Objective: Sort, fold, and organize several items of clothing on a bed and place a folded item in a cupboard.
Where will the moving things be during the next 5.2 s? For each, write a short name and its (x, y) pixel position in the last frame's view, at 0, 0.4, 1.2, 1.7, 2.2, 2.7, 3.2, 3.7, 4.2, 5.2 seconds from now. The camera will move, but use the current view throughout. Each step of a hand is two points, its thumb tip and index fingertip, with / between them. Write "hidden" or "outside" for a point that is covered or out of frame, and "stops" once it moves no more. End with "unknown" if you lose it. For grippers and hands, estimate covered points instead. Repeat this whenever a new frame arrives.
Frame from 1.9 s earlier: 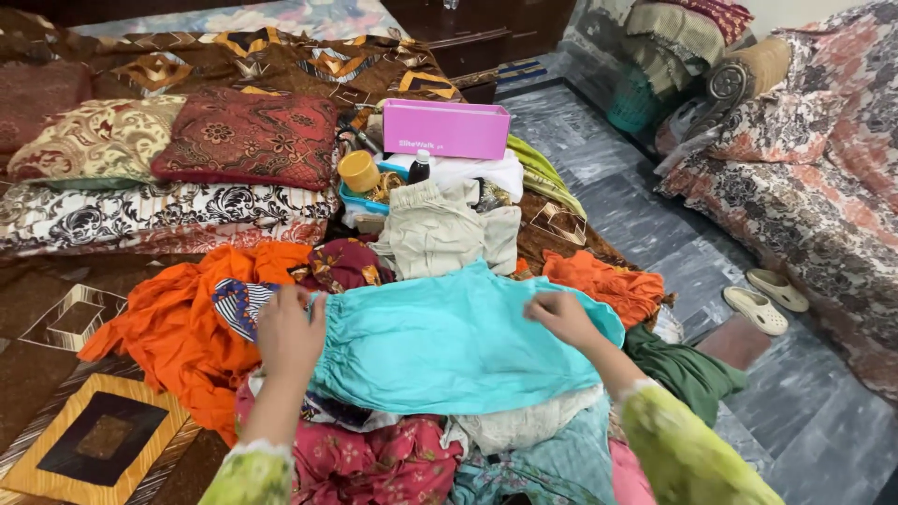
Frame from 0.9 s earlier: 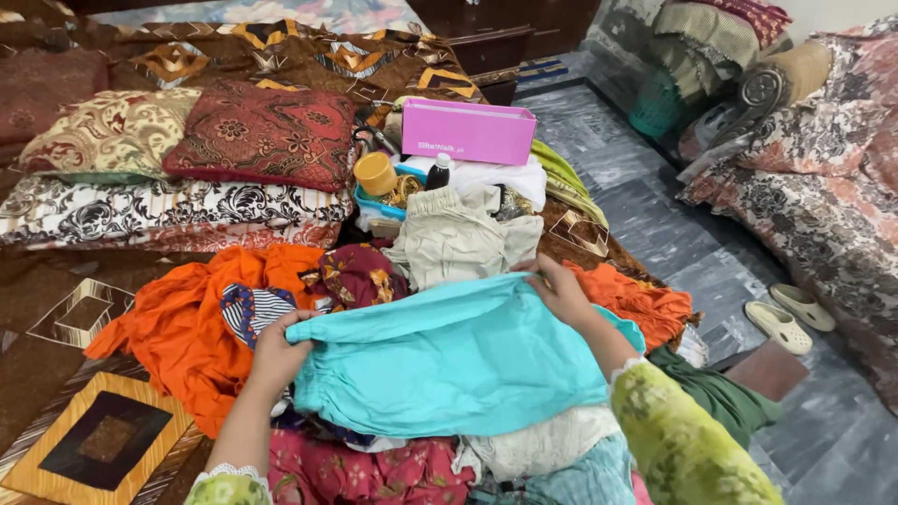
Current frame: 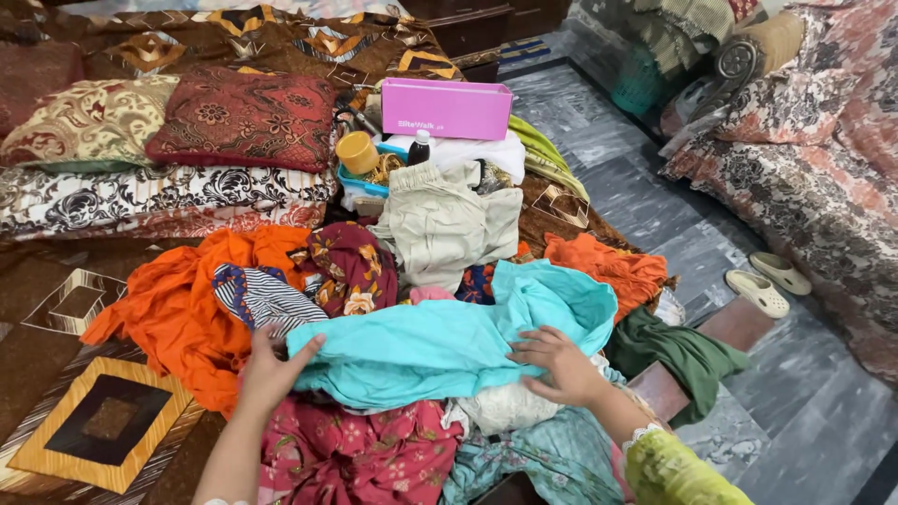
turquoise trousers: (449, 348) (438, 344) (447, 339) (438, 342) (452, 347) (453, 342) (448, 340) (438, 349) (412, 363) (429, 348)
left hand: (320, 348)/(299, 330) (308, 342)/(282, 324) (494, 367)/(499, 354) (448, 359)/(466, 340) (425, 347)/(433, 330) (421, 316)/(416, 313) (400, 316)/(395, 310) (419, 322)/(428, 309) (489, 365)/(478, 342) (470, 355)/(469, 372)
right hand: (531, 381)/(508, 357) (525, 370)/(501, 353) (523, 371)/(520, 348) (601, 328)/(593, 319) (623, 293)/(624, 296) (646, 293)/(639, 284) (671, 269)/(662, 254) (595, 347)/(592, 305) (601, 301)/(597, 296) (641, 266)/(647, 270)

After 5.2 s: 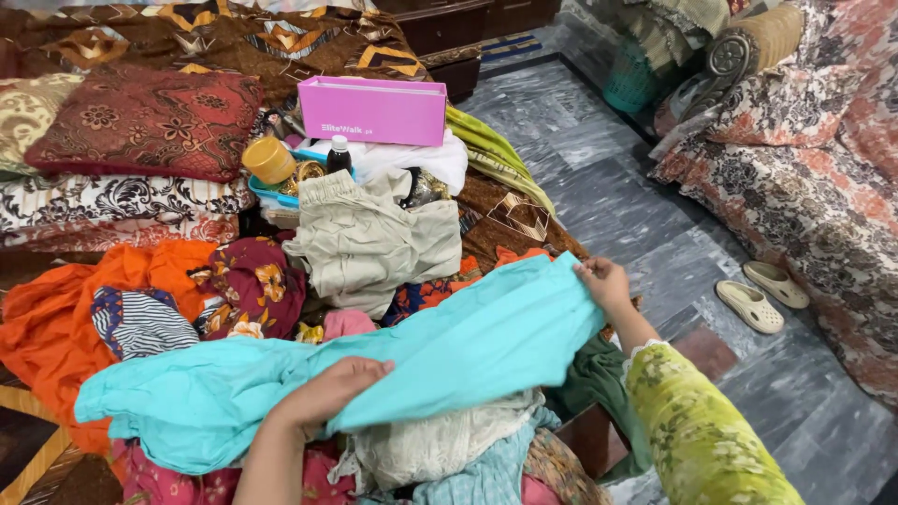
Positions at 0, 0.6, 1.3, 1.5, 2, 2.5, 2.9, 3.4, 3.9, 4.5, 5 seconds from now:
turquoise trousers: (351, 358) (392, 363) (391, 354) (395, 350) (399, 337) (398, 342) (403, 334) (401, 324) (393, 329) (366, 331) (385, 349)
left hand: (380, 364)/(383, 381) (387, 314)/(384, 316) (550, 289)/(540, 271) (548, 281)/(535, 264) (560, 260)/(553, 262) (550, 272)/(537, 277) (561, 263)/(548, 268) (553, 240)/(540, 252) (580, 231)/(566, 234) (583, 280)/(574, 252) (388, 332)/(386, 309)
right hand: (575, 266)/(582, 270) (564, 270)/(574, 271) (559, 285)/(572, 283) (553, 285)/(564, 280) (564, 267)/(575, 264) (560, 276)/(572, 270) (550, 296)/(555, 280) (584, 311)/(614, 312) (597, 299)/(602, 295) (595, 279)/(596, 265) (607, 288)/(607, 277)

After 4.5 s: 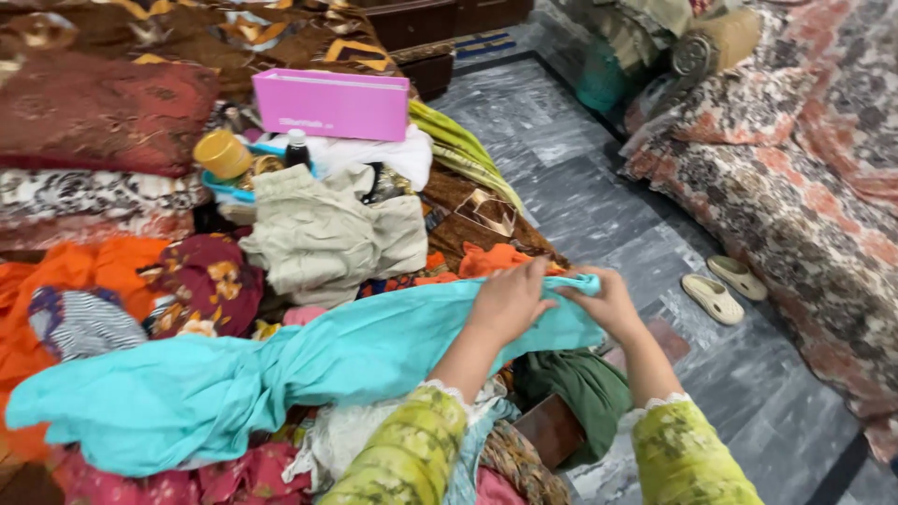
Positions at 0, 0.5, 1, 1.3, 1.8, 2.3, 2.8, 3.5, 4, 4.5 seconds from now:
turquoise trousers: (323, 358) (345, 374) (340, 367) (339, 353) (352, 374) (350, 358) (348, 366) (359, 364) (286, 276) (304, 358)
left hand: (547, 297)/(537, 268) (346, 358)/(344, 332) (282, 361)/(280, 358) (256, 354)/(251, 348) (280, 400)/(277, 390) (232, 372)/(234, 359) (232, 390)/(218, 388) (245, 383)/(251, 367) (151, 234)/(159, 229) (224, 426)/(223, 404)
right hand: (561, 293)/(563, 278) (575, 300)/(574, 289) (587, 289)/(587, 283) (594, 269)/(595, 265) (614, 259)/(614, 251) (615, 254)/(617, 244) (610, 247)/(612, 235) (590, 267)/(590, 259) (547, 246)/(556, 232) (573, 309)/(565, 299)

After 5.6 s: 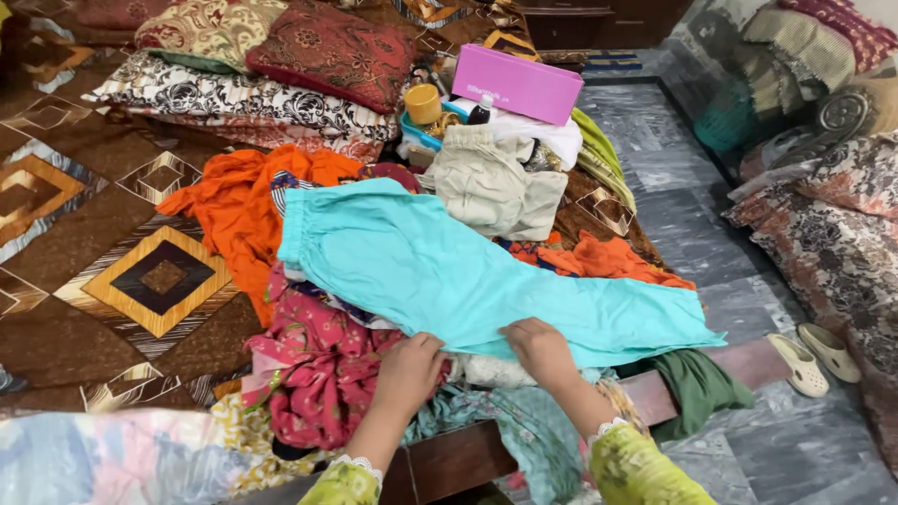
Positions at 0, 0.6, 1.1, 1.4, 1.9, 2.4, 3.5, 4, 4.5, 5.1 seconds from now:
turquoise trousers: (470, 288) (467, 297) (467, 307) (475, 319) (499, 327) (492, 324) (497, 307) (505, 312) (505, 309) (499, 293)
left hand: (443, 355)/(440, 347) (370, 289)/(362, 281) (317, 304)/(260, 297) (393, 245)/(390, 223) (368, 254)/(344, 236) (345, 244)/(334, 229) (314, 261)/(317, 242) (369, 269)/(358, 239) (375, 251)/(380, 242) (363, 314)/(368, 289)
right hand: (512, 344)/(503, 333) (493, 370)/(482, 347) (504, 331)/(500, 333) (513, 266)/(513, 260) (526, 266)/(526, 285) (508, 274)/(518, 282) (538, 280)/(535, 294) (526, 273)/(530, 266) (530, 255)/(525, 245) (533, 294)/(513, 289)

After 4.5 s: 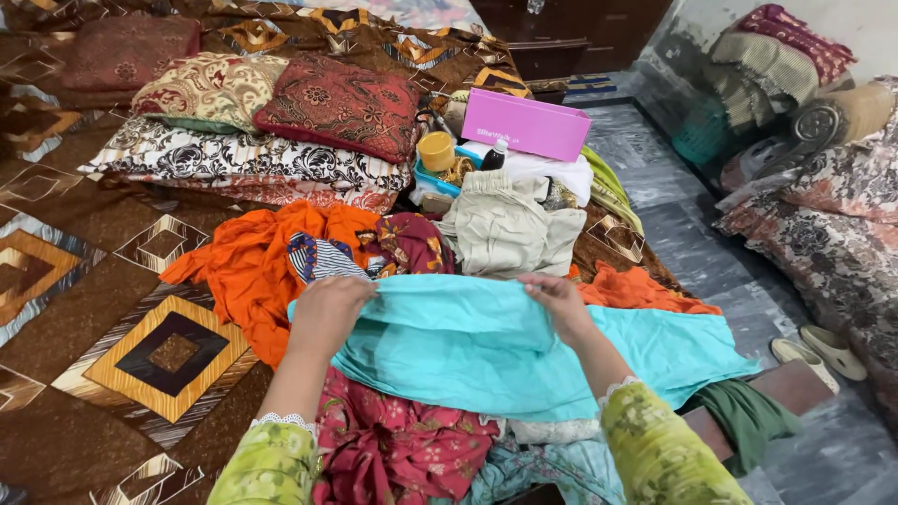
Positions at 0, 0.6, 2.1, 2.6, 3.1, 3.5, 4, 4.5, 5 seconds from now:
turquoise trousers: (505, 351) (498, 335) (504, 346) (508, 345) (512, 365) (495, 370) (522, 359) (558, 362) (562, 356)
left hand: (369, 301)/(373, 291) (359, 368)/(363, 341) (338, 347)/(325, 350) (335, 360)/(307, 374) (340, 343)/(330, 337) (314, 346)/(296, 338) (386, 320)/(347, 311) (515, 356)/(476, 323) (444, 370)/(433, 363)
right hand: (526, 291)/(520, 281) (532, 332)/(512, 328) (413, 368)/(423, 324) (425, 371)/(429, 330) (421, 388)/(428, 346) (404, 390)/(407, 350) (426, 350)/(409, 334) (520, 332)/(493, 334) (515, 345)/(527, 329)

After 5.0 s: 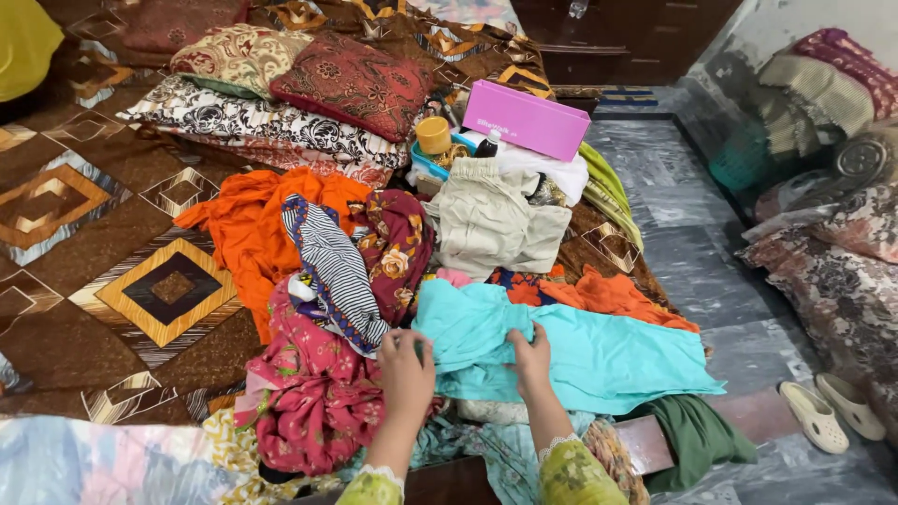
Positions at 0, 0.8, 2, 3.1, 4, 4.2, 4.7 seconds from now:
turquoise trousers: (554, 348) (555, 345) (555, 339) (522, 365) (553, 344) (560, 341) (565, 333)
left hand: (437, 349)/(426, 341) (451, 359)/(416, 338) (452, 331)/(415, 326) (412, 321)/(392, 314) (476, 330)/(466, 339) (486, 304)/(465, 294) (498, 279)/(487, 271)
right hand: (510, 334)/(524, 320) (436, 289)/(441, 279) (480, 277)/(479, 259) (413, 433)/(446, 356) (526, 366)/(512, 357) (541, 366)/(522, 357) (530, 360)/(523, 357)

